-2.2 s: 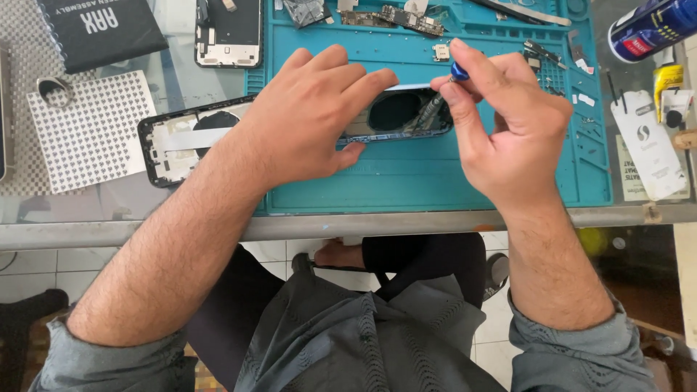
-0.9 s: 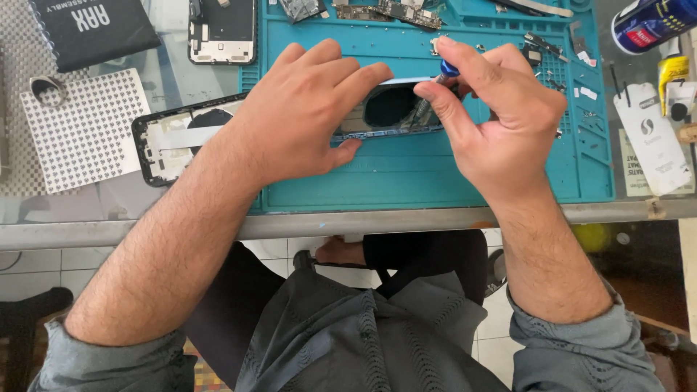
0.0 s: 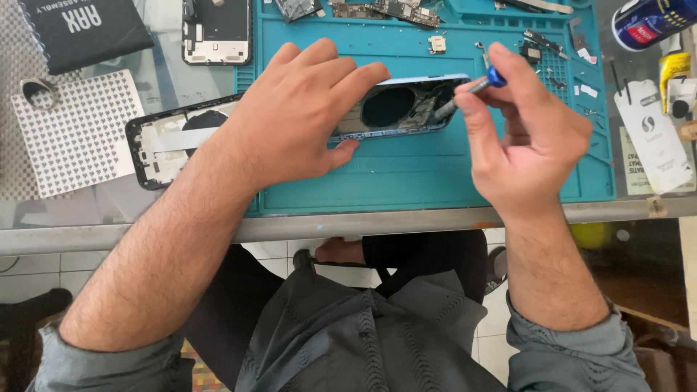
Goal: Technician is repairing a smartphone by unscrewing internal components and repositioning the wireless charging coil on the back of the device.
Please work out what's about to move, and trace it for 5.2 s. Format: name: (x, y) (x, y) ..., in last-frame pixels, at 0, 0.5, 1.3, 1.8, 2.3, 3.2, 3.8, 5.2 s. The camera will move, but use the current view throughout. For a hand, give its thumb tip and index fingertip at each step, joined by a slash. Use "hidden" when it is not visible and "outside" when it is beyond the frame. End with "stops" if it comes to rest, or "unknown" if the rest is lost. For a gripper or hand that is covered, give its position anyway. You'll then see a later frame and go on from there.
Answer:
blue-capped screwdriver: (468, 94) (469, 96) (462, 89) (466, 84) (462, 86) (462, 90) (450, 90) (443, 83)
right hand: (463, 93)/(496, 56) (466, 96)/(497, 61) (461, 85)/(475, 55) (465, 83)/(477, 48) (452, 86)/(469, 50) (451, 89)/(482, 53) (438, 94)/(469, 55) (434, 82)/(457, 49)

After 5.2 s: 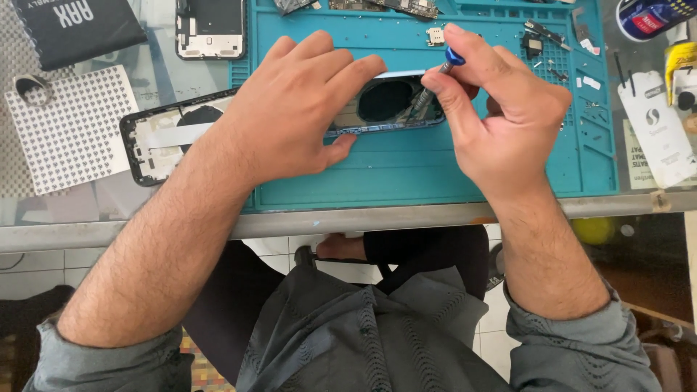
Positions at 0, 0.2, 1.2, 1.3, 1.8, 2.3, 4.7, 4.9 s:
blue phone housing: (369, 102) (369, 103) (378, 102) (382, 103) (405, 111) (421, 129) (398, 116) (398, 116)
blue-capped screwdriver: (440, 75) (440, 76) (499, 109) (504, 113) (524, 154) (518, 199) hidden hidden
left hand: (346, 138)/(376, 70) (346, 139)/(374, 70) (357, 157)/(374, 61) (358, 159)/(375, 61) (363, 126)/(397, 64) (357, 105)/(407, 86) (200, 161)/(146, 60) (204, 186)/(145, 82)
right hand: (430, 74)/(454, 40) (418, 81)/(448, 47) (453, 130)/(472, 51) (440, 156)/(484, 45) (454, 155)/(511, 89) (461, 177)/(536, 119) outside (607, 30)/(606, 29)

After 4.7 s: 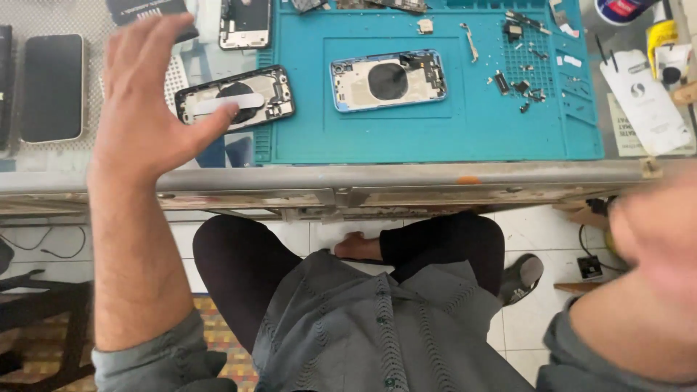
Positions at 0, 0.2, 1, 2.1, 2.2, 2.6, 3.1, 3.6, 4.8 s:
black phone housing: (236, 101) (236, 101) (226, 106) (238, 123) (237, 124) (231, 116) (242, 112) (262, 106) (275, 117)
flat metal pry tool: (227, 103) (227, 103) (227, 103) (220, 121) (215, 115) outside outside outside outside
round black and copper charging coil: (237, 97) (237, 97) (237, 97) (237, 97) (237, 97) (237, 97) (237, 97) (237, 97) (287, 117)
left hand: (230, 105)/(197, 27) (232, 137)/(195, 57) (233, 148)/(206, 81) (242, 163)/(216, 102) (242, 162)/(214, 101) (241, 156)/(208, 98) (257, 152)/(212, 96) (277, 139)/(221, 91) (290, 155)/(236, 97)
right hand: outside/(690, 219) outside outside (262, 121)/(249, 116) (265, 113)/(249, 105) (383, 0)/outside outside (279, 101)/(274, 73) (299, 105)/(272, 97)

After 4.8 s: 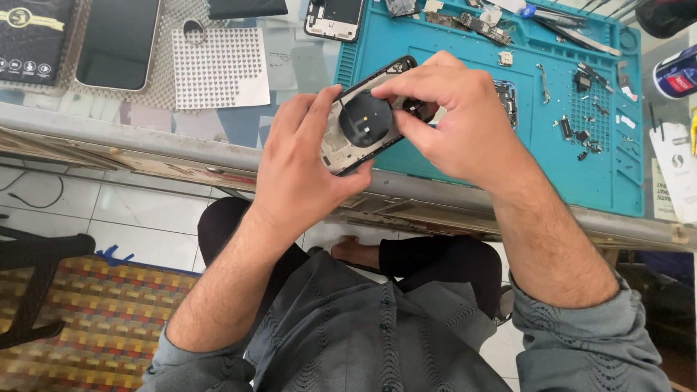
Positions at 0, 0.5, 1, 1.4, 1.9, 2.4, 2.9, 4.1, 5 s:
black phone housing: (368, 118) (376, 136) (381, 139) (380, 138) (378, 137) (379, 138) (378, 139) (375, 138) (381, 139)
round black and copper charging coil: (366, 119) (380, 98) (393, 95) (399, 92) (405, 92) (415, 88) (414, 89) (418, 114) (454, 90)
left hand: (368, 158)/(337, 90) (379, 181)/(346, 102) (379, 184)/(358, 105) (378, 185)/(356, 106) (377, 184)/(354, 105) (377, 185)/(355, 105) (378, 185)/(356, 107) (377, 184)/(351, 108) (382, 182)/(359, 108)
right hand: (396, 111)/(376, 98) (401, 99)/(395, 97) (415, 99)/(415, 89) (421, 97)/(418, 86) (428, 91)/(425, 83) (438, 85)/(439, 82) (429, 103)/(435, 94) (401, 112)/(400, 109) (424, 93)/(431, 83)

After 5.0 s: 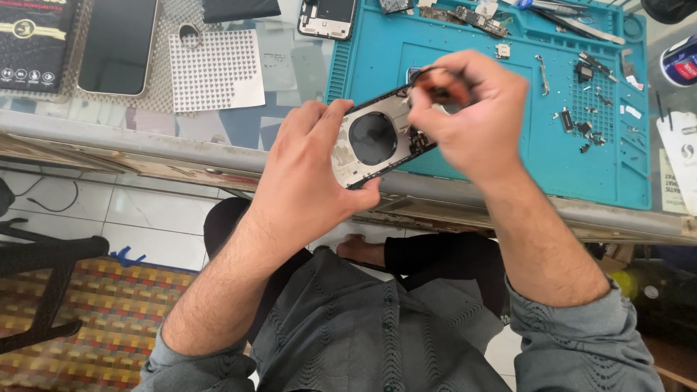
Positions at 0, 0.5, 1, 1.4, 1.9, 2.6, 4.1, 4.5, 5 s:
black phone housing: (372, 137) (275, 80) (239, 78) (246, 69) stops
round black and copper charging coil: (440, 86) (480, 60) (518, 50) (532, 52) (534, 24) (493, 51) (495, 60) (490, 48) (496, 34)
left hand: (375, 181)/(349, 107) (280, 126)/(247, 56) (247, 111)/(205, 55) (272, 98)/(209, 48) (495, 30)/(468, 67) (482, 44)/(488, 41) (492, 43)/(492, 45) (487, 36)/(484, 32) (490, 37)/(485, 44)
right hand: (415, 90)/(422, 79) (454, 67)/(461, 60) (495, 63)/(498, 61) (516, 67)/(517, 63) (514, 46)/(525, 26) (534, 66)/(547, 12) (522, 48)/(513, 43) (500, 59)/(502, 51) (497, 64)/(502, 31)

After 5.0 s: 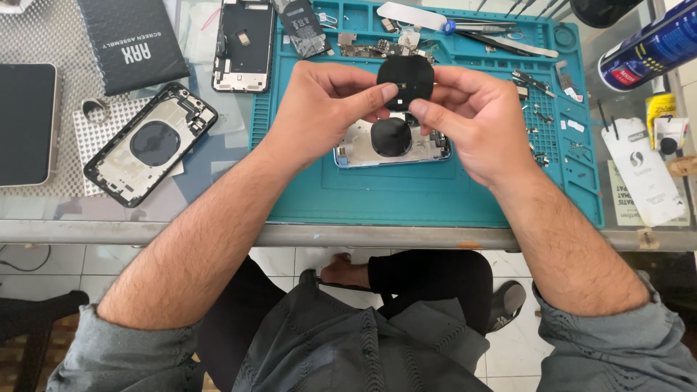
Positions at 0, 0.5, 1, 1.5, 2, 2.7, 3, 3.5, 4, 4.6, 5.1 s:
round black and copper charging coil: (405, 82) (407, 86) (408, 85) (403, 77) (397, 66) (411, 88) (412, 91) (411, 99) (410, 101) (419, 79) (417, 75)
left hand: (393, 90)/(395, 93) (397, 93)/(394, 106) (397, 92)/(394, 104) (390, 86)/(396, 93) (378, 75)/(385, 81) (382, 66)/(335, 111) (389, 91)/(392, 83) (396, 97)/(398, 92) (399, 98)/(402, 93) (348, 87)/(362, 75) (399, 100)/(395, 76)
right hand: (413, 109)/(414, 74) (404, 115)/(406, 85) (401, 117)/(406, 84) (411, 113)/(420, 81) (439, 79)/(450, 69) (438, 83)/(436, 73) (437, 85)/(436, 78) (428, 93)/(429, 83) (426, 97)/(426, 85) (437, 95)/(436, 77) (435, 83)/(450, 81)

